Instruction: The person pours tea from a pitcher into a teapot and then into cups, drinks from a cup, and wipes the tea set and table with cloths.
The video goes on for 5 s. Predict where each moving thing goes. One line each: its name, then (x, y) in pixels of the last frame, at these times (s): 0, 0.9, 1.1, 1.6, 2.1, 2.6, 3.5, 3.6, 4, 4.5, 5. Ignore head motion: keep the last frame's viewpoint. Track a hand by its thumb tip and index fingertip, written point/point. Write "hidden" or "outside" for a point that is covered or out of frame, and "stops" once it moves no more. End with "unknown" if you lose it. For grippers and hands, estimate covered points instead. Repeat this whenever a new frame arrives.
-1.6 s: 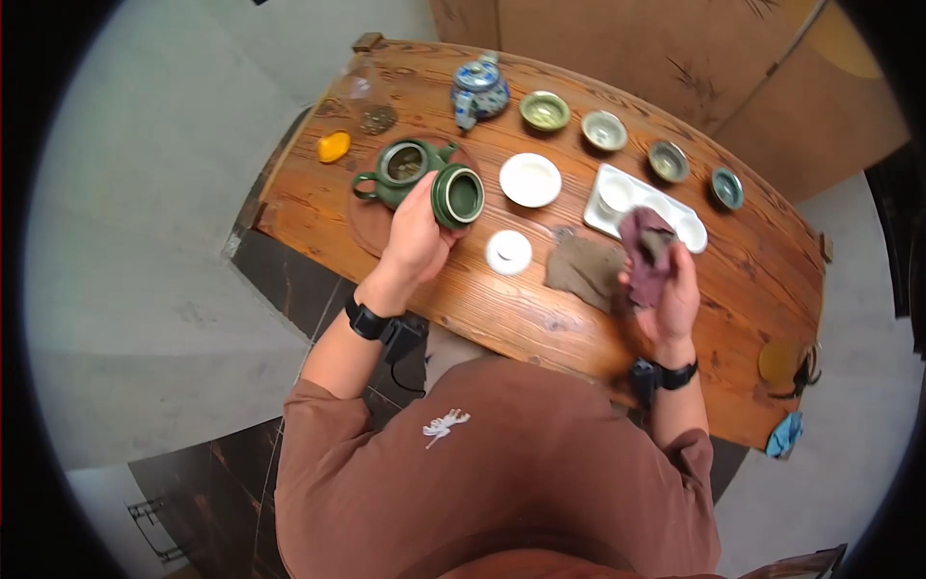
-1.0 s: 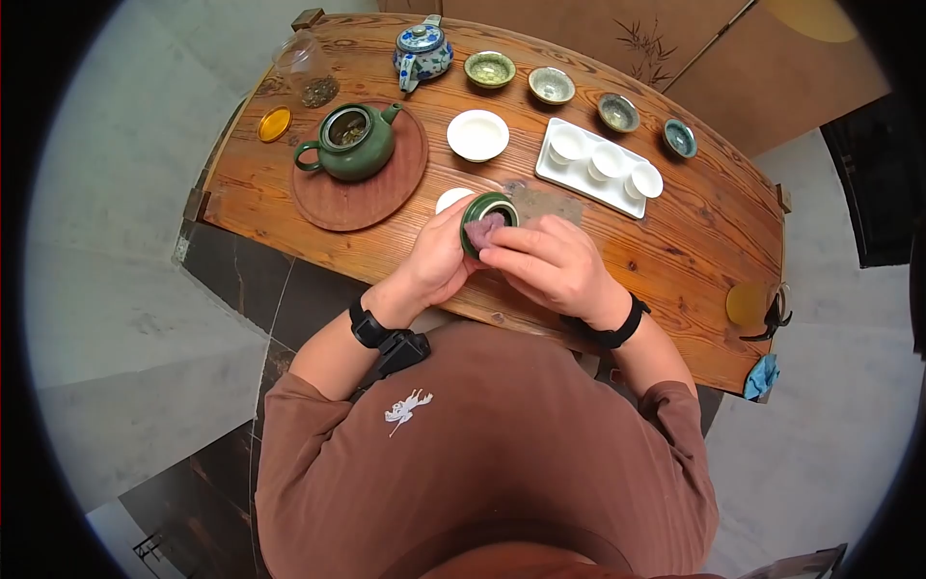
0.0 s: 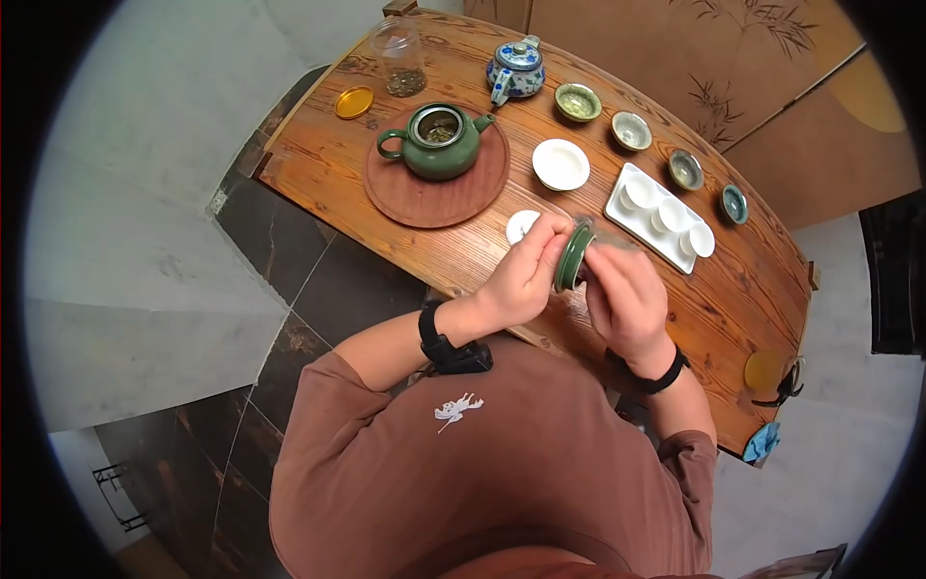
green teapot lid: (574, 256) (573, 262) (571, 262) (563, 275) (575, 240) (572, 249) (442, 120) (441, 117) (444, 126) (444, 124) (435, 126)
purple cloth: (586, 271) (590, 292) (616, 285) (602, 250) (573, 286) (600, 284) (654, 263) (655, 266) (650, 271) (646, 272) (639, 271)
left hand: (559, 238)/(574, 240) (561, 241)/(564, 242) (561, 243)/(566, 244) (557, 255)/(567, 259) (559, 218)/(573, 221) (554, 226)/(566, 229) (440, 113)/(434, 106) (444, 108)/(434, 99) (453, 121)/(442, 113) (452, 118)/(442, 106) (449, 216)/(443, 188)
right hand: (591, 276)/(587, 250) (585, 295)/(573, 281) (620, 285)/(618, 262) (606, 276)/(605, 254) (567, 306)/(570, 295) (585, 274)/(590, 261) (660, 260)/(667, 247) (663, 267)/(668, 253) (657, 271)/(662, 256) (653, 271)/(658, 257) (645, 277)/(650, 261)

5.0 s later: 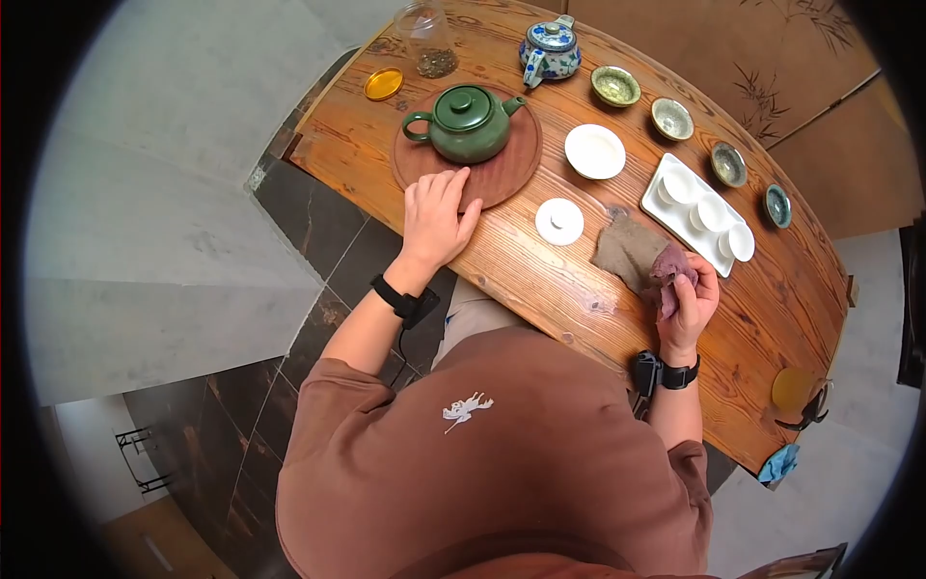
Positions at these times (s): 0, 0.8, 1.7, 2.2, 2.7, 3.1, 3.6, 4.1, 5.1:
purple cloth: (671, 272) (670, 274) (672, 273) (680, 278) (680, 272) (676, 267) (687, 248) (581, 282) (597, 307)
white gaiwan bowl: (595, 152) (595, 152) (595, 152) (595, 152) (598, 152) (598, 149) (592, 220) (586, 276) (588, 251)
left hand: (474, 202)/(468, 173) (500, 208)/(500, 187) (540, 206)/(537, 167) (599, 189)/(576, 111) (602, 180)/(588, 113) (598, 177)/(589, 115) (595, 266)/(594, 176) (570, 322)/(605, 221) (580, 288)/(606, 217)
right hand: (677, 279)/(684, 262) (676, 277)/(684, 262) (677, 279)/(685, 264) (697, 267)/(692, 244) (709, 273)/(691, 227) (692, 269)/(687, 229) (691, 262)/(692, 227) (625, 313)/(602, 288) (612, 291)/(611, 243)

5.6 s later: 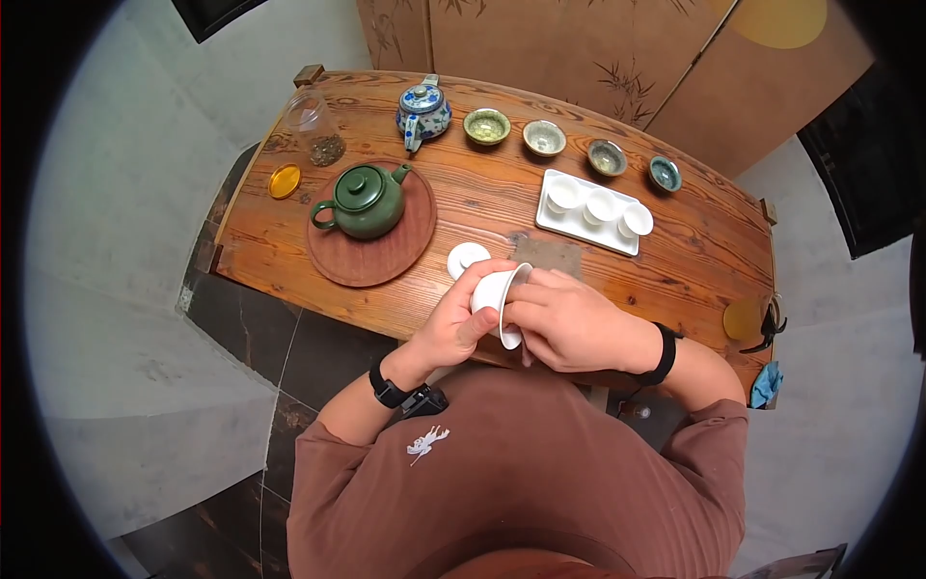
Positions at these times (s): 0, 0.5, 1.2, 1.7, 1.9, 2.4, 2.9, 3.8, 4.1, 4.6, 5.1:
purple cloth: (524, 347) (494, 319) (519, 296) (519, 322) (520, 333) (506, 303) (510, 315) (498, 320) (516, 272) (527, 355) (536, 345)
white gaiwan bowl: (499, 301) (508, 284) (502, 297) (501, 306) (505, 302) (511, 319) (499, 293) (504, 284) (500, 309) (507, 307) (506, 298)
left hand: (489, 312)/(512, 266) (471, 278)/(508, 258) (467, 276)/(504, 256) (483, 289)/(513, 265) (479, 298)/(512, 264) (480, 295)/(521, 275) (460, 275)/(500, 254) (472, 280)/(505, 253) (472, 291)/(508, 264) (486, 294)/(522, 271) (475, 294)/(503, 261)
right hand: (524, 335)/(512, 324) (518, 340)/(504, 336) (546, 326)/(534, 312) (528, 328)/(519, 312) (534, 350)/(522, 338) (532, 332)/(514, 319) (541, 341)/(529, 333) (520, 344)/(510, 337) (535, 304)/(522, 286) (529, 339)/(515, 331) (542, 351)/(528, 346)

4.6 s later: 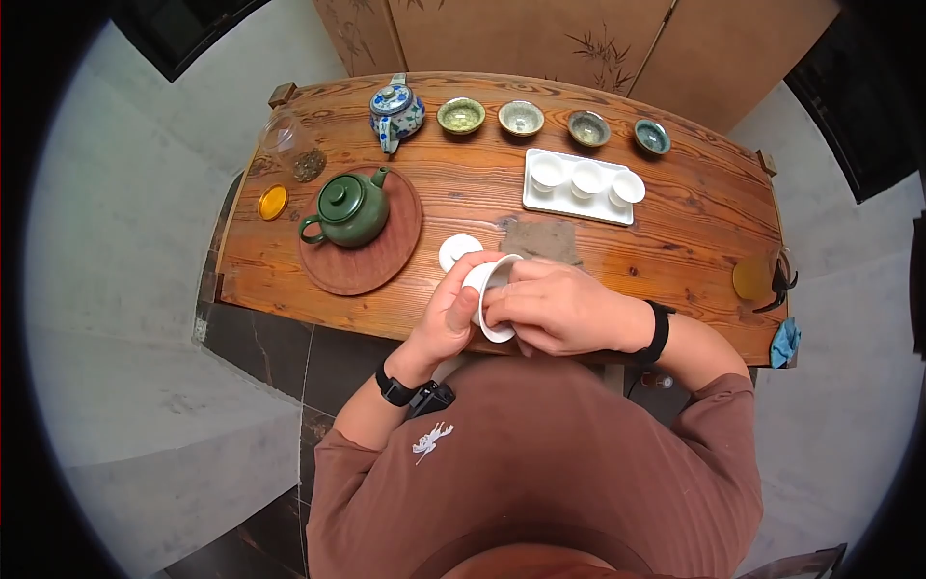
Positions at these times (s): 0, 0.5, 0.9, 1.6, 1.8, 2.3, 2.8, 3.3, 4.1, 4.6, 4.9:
purple cloth: (518, 343) (525, 333) (483, 283) (502, 316) (498, 268) (542, 321) (650, 242) (647, 240) (645, 241) (648, 235) (649, 235)
white gaiwan bowl: (492, 297) (493, 287) (500, 311) (489, 279) (491, 289) (493, 273) (455, 198) (459, 168) stops
left hand: (464, 287)/(505, 257) (456, 288)/(486, 250) (465, 292)/(499, 257) (446, 270)/(484, 245) (461, 275)/(497, 250) (506, 301)/(491, 240) (482, 220)/(441, 162) (480, 184)/(444, 150) (475, 191)/(437, 150) (537, 196)/(531, 154) (555, 188)/(539, 141)
right hand: (519, 327)/(502, 321) (533, 338)/(516, 334) (517, 317)/(500, 306) (522, 329)/(503, 322) (515, 303)/(495, 295) (527, 300)/(507, 284) (662, 222)/(640, 198) (668, 234)/(647, 207) stops

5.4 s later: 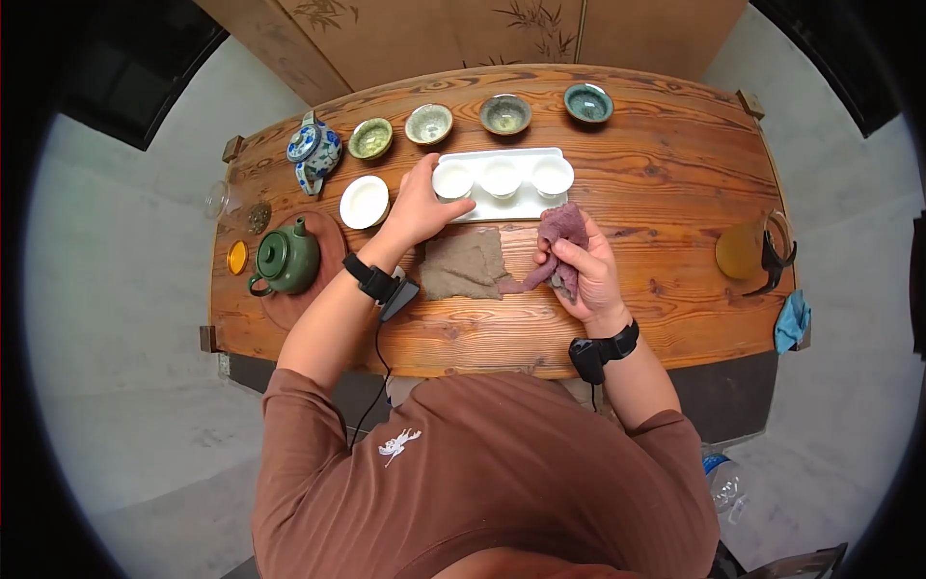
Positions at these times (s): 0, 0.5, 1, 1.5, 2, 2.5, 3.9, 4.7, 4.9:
purple cloth: (560, 248) (541, 241) (516, 250) (412, 350) (424, 401) hidden (456, 372) (477, 354) (470, 352)
small white teacup: (453, 179) (424, 221) (390, 337) (396, 362) (396, 356) (394, 360) (421, 326) (437, 327) (434, 328)
left hand: (468, 203)/(433, 156) (446, 247)/(420, 193) (411, 359)/(376, 301) (421, 388)/(400, 327) (418, 375)/(390, 321) (401, 404)/(409, 312) (435, 361)/(412, 293) (444, 365)/(441, 299) (435, 360)/(448, 305)
right hand: (558, 244)/(553, 210) (547, 234)/(534, 214) (527, 254)/(504, 219) (431, 381)/(407, 375) (412, 422)/(387, 387) (432, 376)/(395, 369) (426, 360)/(452, 331) (448, 359)/(472, 346) (455, 359)/(471, 358)

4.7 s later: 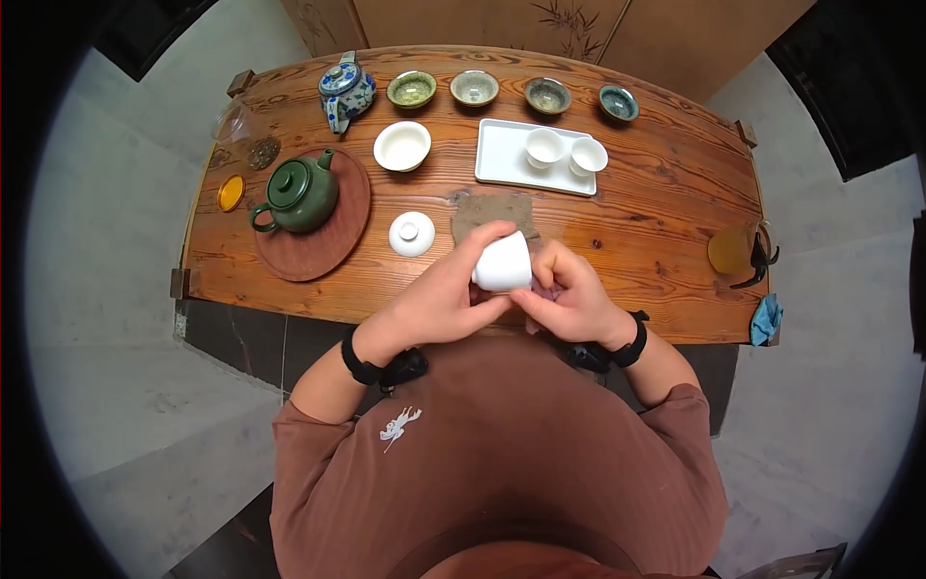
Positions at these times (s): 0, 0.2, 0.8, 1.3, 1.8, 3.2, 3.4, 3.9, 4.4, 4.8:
purple cloth: (547, 291) (539, 289) (515, 284) (559, 289) (600, 232) (605, 245) (603, 245) (606, 242) (617, 236) (617, 239)
small white teacup: (503, 263) (494, 267) (498, 278) (507, 259) (464, 271) (494, 137) (495, 136) (500, 137) (507, 134) (515, 131)
small white teacup: (543, 149) (543, 149) (543, 149) (543, 149) (543, 149) (543, 149) (543, 149) (543, 149) (546, 147) (562, 150)
left hand: (507, 302)/(513, 236) (498, 297)/(506, 247) (499, 305)/(515, 252) (494, 283)/(522, 257) (485, 290)/(461, 220) (501, 154)/(492, 118) (501, 153)/(494, 116) (504, 154)/(496, 104) (547, 165)/(552, 115) (567, 170)/(576, 126)
right hand: (516, 296)/(543, 283) (514, 300)/(540, 296) (521, 301)/(534, 301) (539, 287)/(546, 252) (620, 240)/(592, 217) (623, 248)/(598, 213) (620, 249)/(597, 215) (625, 243)/(600, 212) (633, 227)/(609, 213) (630, 232)/(606, 208)

